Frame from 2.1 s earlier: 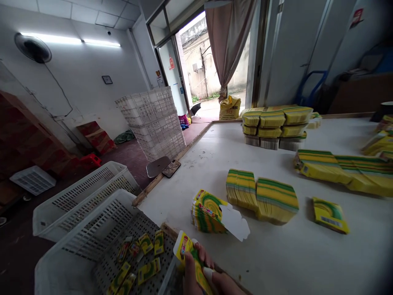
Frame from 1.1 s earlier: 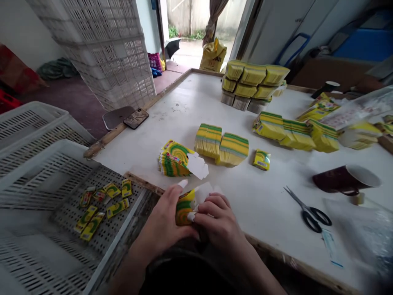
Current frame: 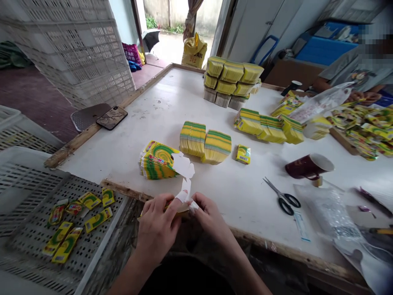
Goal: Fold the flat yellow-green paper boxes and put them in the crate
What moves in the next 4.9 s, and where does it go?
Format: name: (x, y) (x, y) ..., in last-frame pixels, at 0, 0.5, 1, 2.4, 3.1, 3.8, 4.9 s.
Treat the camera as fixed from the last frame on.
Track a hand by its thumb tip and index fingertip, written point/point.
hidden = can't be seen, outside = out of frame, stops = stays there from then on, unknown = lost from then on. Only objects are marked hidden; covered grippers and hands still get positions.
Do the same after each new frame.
yellow-green paper box: (176, 208) (180, 206) (176, 210) (178, 215) (184, 218) (177, 211) hidden
left hand: (175, 209)/(183, 197) (172, 210)/(180, 194) (171, 213)/(182, 200) (181, 225)/(167, 198) (182, 223)/(180, 206) (173, 216)/(171, 197) unknown
right hand: (187, 206)/(192, 211) (188, 207)/(189, 212) (190, 213)/(190, 215) (192, 220)/(187, 225) (186, 213)/(181, 204) (186, 216)/(185, 187) (171, 177)/(175, 163)

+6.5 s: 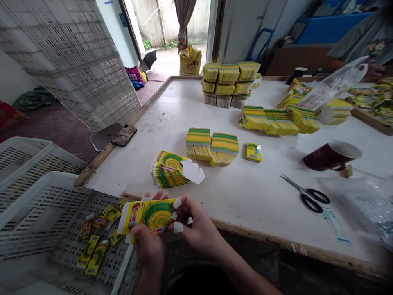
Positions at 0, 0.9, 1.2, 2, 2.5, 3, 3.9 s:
yellow-green paper box: (149, 216) (152, 217) (152, 219) (170, 209) (171, 234) (188, 217) (187, 215)
left hand: (131, 220)/(146, 193) (139, 217)/(148, 196) (135, 222)/(152, 203) (156, 208)/(159, 200) (145, 229)/(164, 193) (192, 224)/(179, 198) (187, 215)/(180, 198)
right hand: (164, 232)/(174, 213) (171, 229)/(175, 198) (170, 235)/(173, 201) (183, 216)/(178, 218) (192, 218)/(184, 222) (204, 199)/(189, 198) (203, 217)/(196, 211)

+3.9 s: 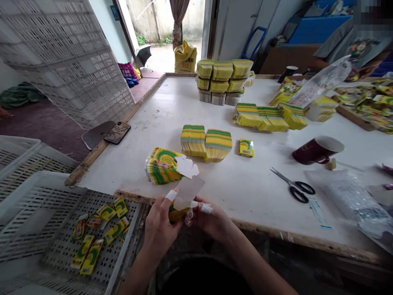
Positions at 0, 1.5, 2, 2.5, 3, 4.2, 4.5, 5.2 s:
yellow-green paper box: (181, 208) (182, 208) (182, 209) (176, 212) (173, 212) (180, 204) (183, 203) hidden
left hand: (181, 209)/(175, 192) (181, 213)/(176, 197) (185, 218)/(178, 195) (177, 224)/(173, 201) (176, 223)/(170, 201) (173, 202)/(165, 195) (180, 204)/(172, 196) unknown
right hand: (196, 209)/(190, 205) (187, 205)/(182, 197) (189, 213)/(177, 195) (187, 218)/(183, 213) (181, 223)/(177, 217) (188, 216)/(188, 199) (193, 206)/(194, 183) (178, 169)/(173, 157)

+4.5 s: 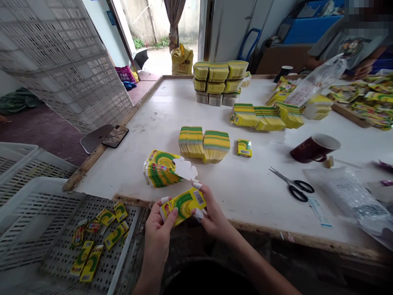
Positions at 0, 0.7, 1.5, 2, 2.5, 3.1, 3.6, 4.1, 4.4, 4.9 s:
yellow-green paper box: (166, 162) (164, 161) (156, 163) (153, 216) (155, 210) (165, 205) (176, 231) (182, 213) (186, 216) (189, 214)
right hand: (192, 209)/(192, 186) (176, 171)/(171, 159) (175, 177)/(171, 163) (173, 223)/(171, 211) (177, 227)/(175, 213) (174, 219)/(173, 208) (191, 219)/(186, 220) (199, 218)/(193, 213) (204, 206)/(204, 199) (201, 200)/(203, 218)

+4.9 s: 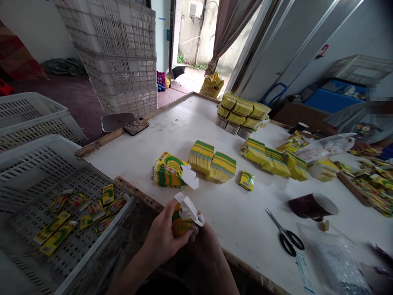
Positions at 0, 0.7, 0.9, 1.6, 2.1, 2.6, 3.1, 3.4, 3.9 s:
yellow-green paper box: (184, 220) (187, 215) (187, 213) (183, 217) (186, 221) (185, 217) (177, 219) (175, 215) hidden
left hand: (189, 227)/(182, 198) (187, 226)/(184, 198) (184, 219)/(182, 198) (176, 218)/(179, 197) (176, 227)/(184, 209) (179, 224)/(181, 199) (174, 229)/(174, 203) (174, 227)/(171, 201) (104, 200)/(130, 191)
right hand: (199, 210)/(194, 229) (199, 211)/(193, 206) (198, 209)/(191, 202) (192, 220)/(189, 214) (191, 219)/(188, 208) (192, 222)/(188, 201) (185, 228)/(179, 219) (178, 227)/(185, 198) (180, 175)/(181, 162)

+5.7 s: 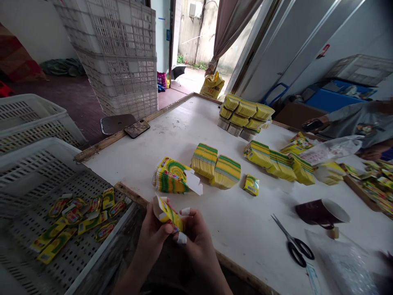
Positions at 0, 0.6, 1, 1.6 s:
yellow-green paper box: (170, 216) (181, 222) (178, 232) (187, 230)
left hand: (169, 218)/(166, 205) (162, 218)/(177, 212) (184, 249)/(182, 214) (188, 239)/(185, 214)
right hand: (172, 235)/(178, 221) (197, 225)/(190, 222) (188, 245)/(183, 231) (199, 217)/(190, 225)

